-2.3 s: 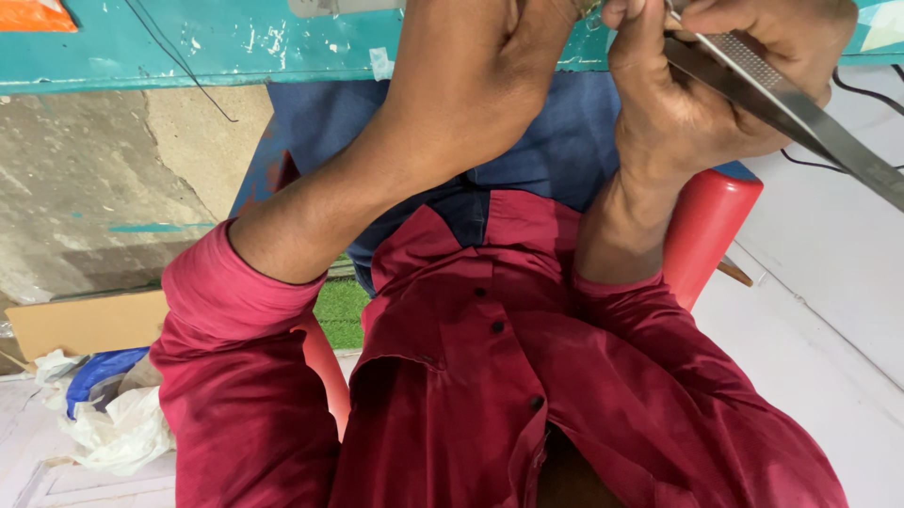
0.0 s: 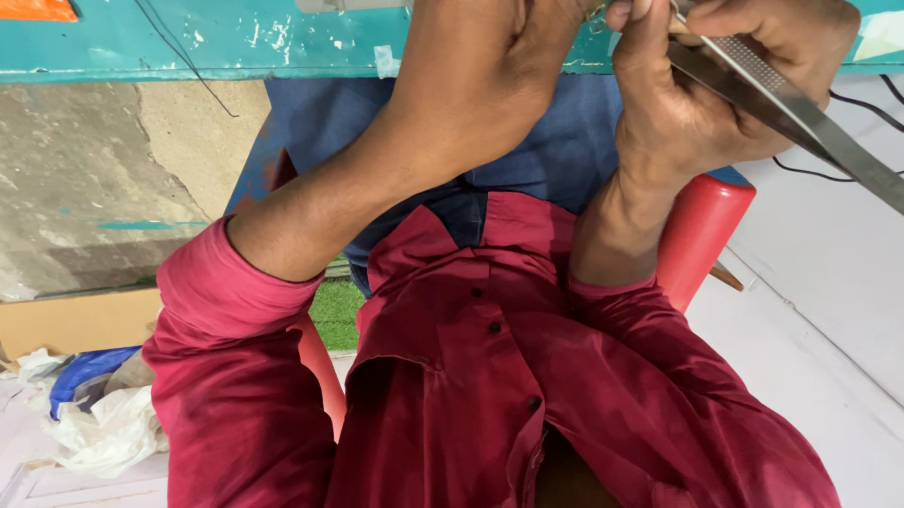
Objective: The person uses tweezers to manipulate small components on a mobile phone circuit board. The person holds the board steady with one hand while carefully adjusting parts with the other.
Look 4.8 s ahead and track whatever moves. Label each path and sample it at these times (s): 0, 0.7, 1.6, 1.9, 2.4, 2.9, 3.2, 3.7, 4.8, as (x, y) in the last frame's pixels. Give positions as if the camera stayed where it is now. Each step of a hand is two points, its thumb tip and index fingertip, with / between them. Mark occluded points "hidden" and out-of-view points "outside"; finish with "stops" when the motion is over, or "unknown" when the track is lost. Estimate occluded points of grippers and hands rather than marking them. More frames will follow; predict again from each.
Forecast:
metal tweezers: hidden (774, 93) (814, 65) (810, 65) (801, 62) (806, 61) (807, 62) (817, 51) (846, 57)
left hand: outside/(555, 25) outside/(549, 29) outside/(554, 36) outside/(554, 39) outside/(559, 34) outside/(546, 43) outside/(551, 41) outside/(542, 53) outside/(539, 45)

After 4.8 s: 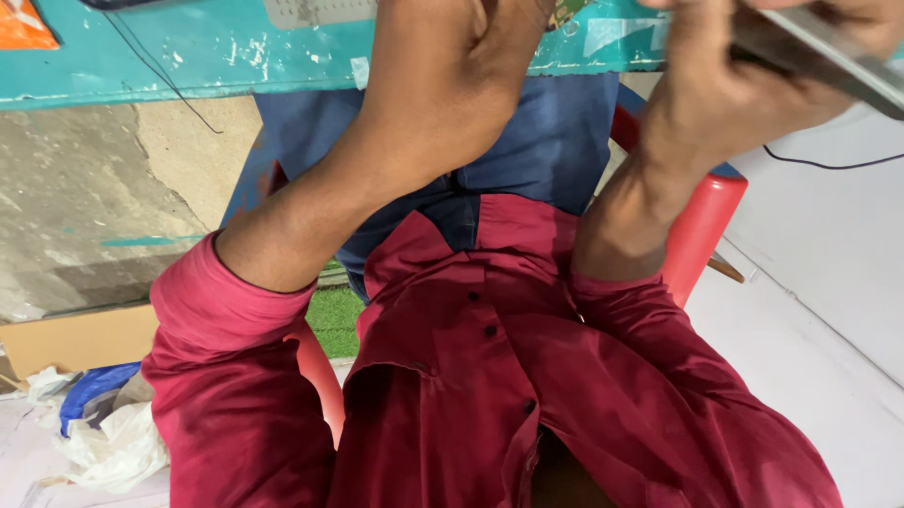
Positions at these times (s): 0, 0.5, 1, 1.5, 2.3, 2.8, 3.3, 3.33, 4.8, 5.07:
metal tweezers: (819, 45) (789, 41) (766, 94) (751, 88) (753, 83) (752, 82) (750, 82) stops
green phone circuit board: (571, 8) (589, 10) outside outside outside outside outside outside (580, 7) (578, 10)
left hand: outside/(508, 47) outside/(517, 68) outside/(531, 25) outside/(553, 14) outside/(544, 29) outside/(548, 26) outside/(553, 28) outside/(552, 30) outside/(543, 37) outside/(545, 36)
right hand: outside/(772, 11) (718, 30)/(778, 29) (677, 26)/(755, 40) (672, 17)/(735, 39) (668, 11)/(730, 35) (670, 8)/(722, 37) (666, 12)/(722, 34) (667, 12)/(721, 34) (663, 17)/(665, 45) (663, 17)/(691, 30)

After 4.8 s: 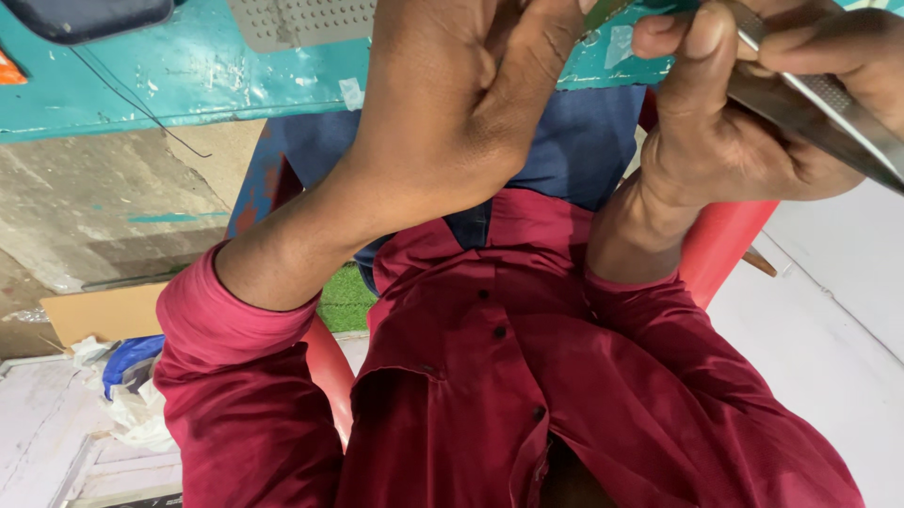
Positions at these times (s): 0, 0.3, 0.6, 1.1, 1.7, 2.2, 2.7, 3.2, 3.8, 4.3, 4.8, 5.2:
green phone circuit board: (605, 10) (602, 14) (601, 14) (600, 15) (597, 17) (594, 18) (599, 20) (600, 21) (596, 23) stops
right hand: (714, 8)/(713, 39) (714, 11)/(749, 26) (718, 2)/(746, 24) (717, 2)/(738, 35) (709, 13)/(752, 32) (703, 11)/(720, 33) (703, 8)/(722, 31) (707, 12)/(740, 38) (706, 12)/(730, 34) (705, 15)/(740, 35) (706, 11)/(734, 39) (702, 15)/(758, 42)

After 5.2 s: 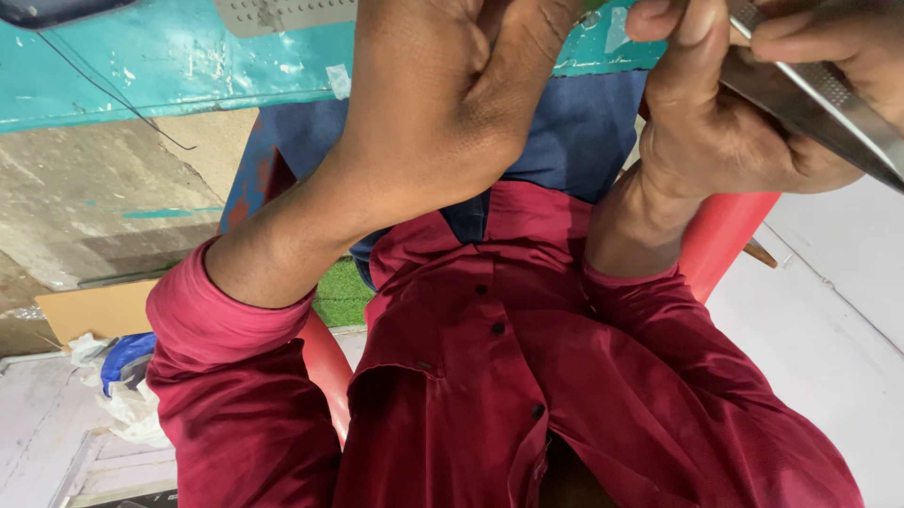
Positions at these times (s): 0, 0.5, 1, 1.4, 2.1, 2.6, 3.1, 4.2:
left hand: outside/(574, 27) outside/(572, 20) outside/(565, 26) outside/(559, 28) outside/(559, 37) outside/(555, 39) outside/(552, 46) outside/(561, 41)
right hand: outside/(766, 23) outside/(764, 24) outside/(748, 29) outside/(773, 25) outside/(753, 34) (711, 1)/(746, 31) (715, 1)/(754, 33) outside/(765, 26)

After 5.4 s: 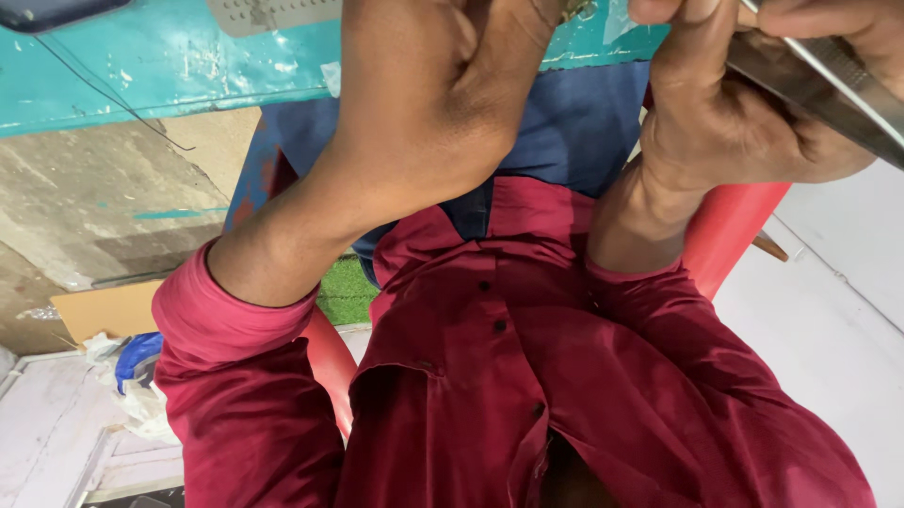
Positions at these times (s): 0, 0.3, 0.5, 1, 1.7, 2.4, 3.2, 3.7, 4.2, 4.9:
metal tweezers: (828, 61) (824, 67) (826, 63) (824, 70) (824, 71) (822, 69) (829, 54) (859, 63) (893, 16) (852, 57)
green phone circuit board: (576, 6) (580, 5) (577, 6) (579, 8) (581, 9) (578, 8) (575, 6) (580, 9) (594, 9) outside
left hand: outside/(531, 48) outside/(532, 55) outside/(533, 53) outside/(527, 60) outside/(526, 64) outside/(544, 41) outside/(532, 51) outside/(520, 62) outside/(518, 48) outside/(548, 23)
right hand: outside/(768, 12) outside/(769, 14) outside/(763, 15) outside/(751, 25) outside/(765, 14) outside/(770, 16) outside/(759, 6) outside/(794, 12) outside outside

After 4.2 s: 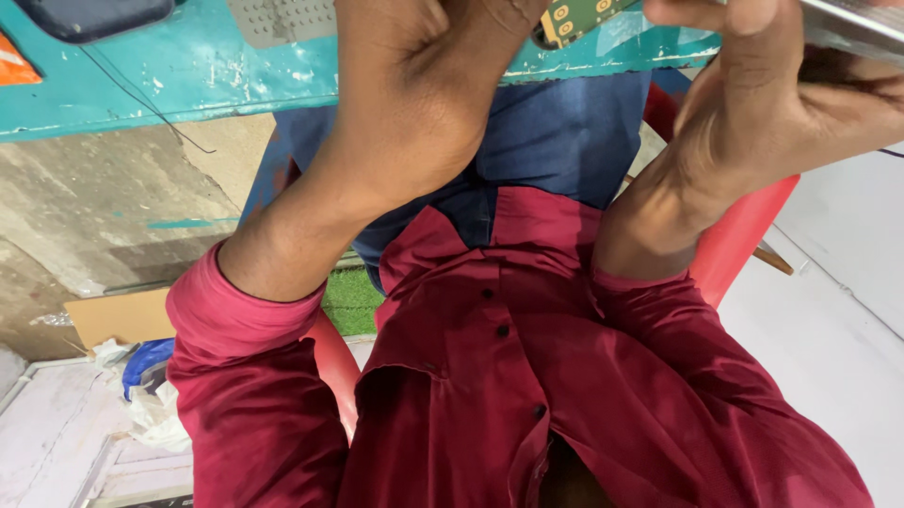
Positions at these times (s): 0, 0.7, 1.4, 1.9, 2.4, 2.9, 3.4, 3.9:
metal tweezers: (855, 23) (820, 61) (803, 59) stops
left hand: outside/(512, 52) outside/(538, 29) outside/(526, 37) outside/(523, 46) stops
right hand: outside outside/(746, 7) outside outside/(720, 5) outside outside outside outside

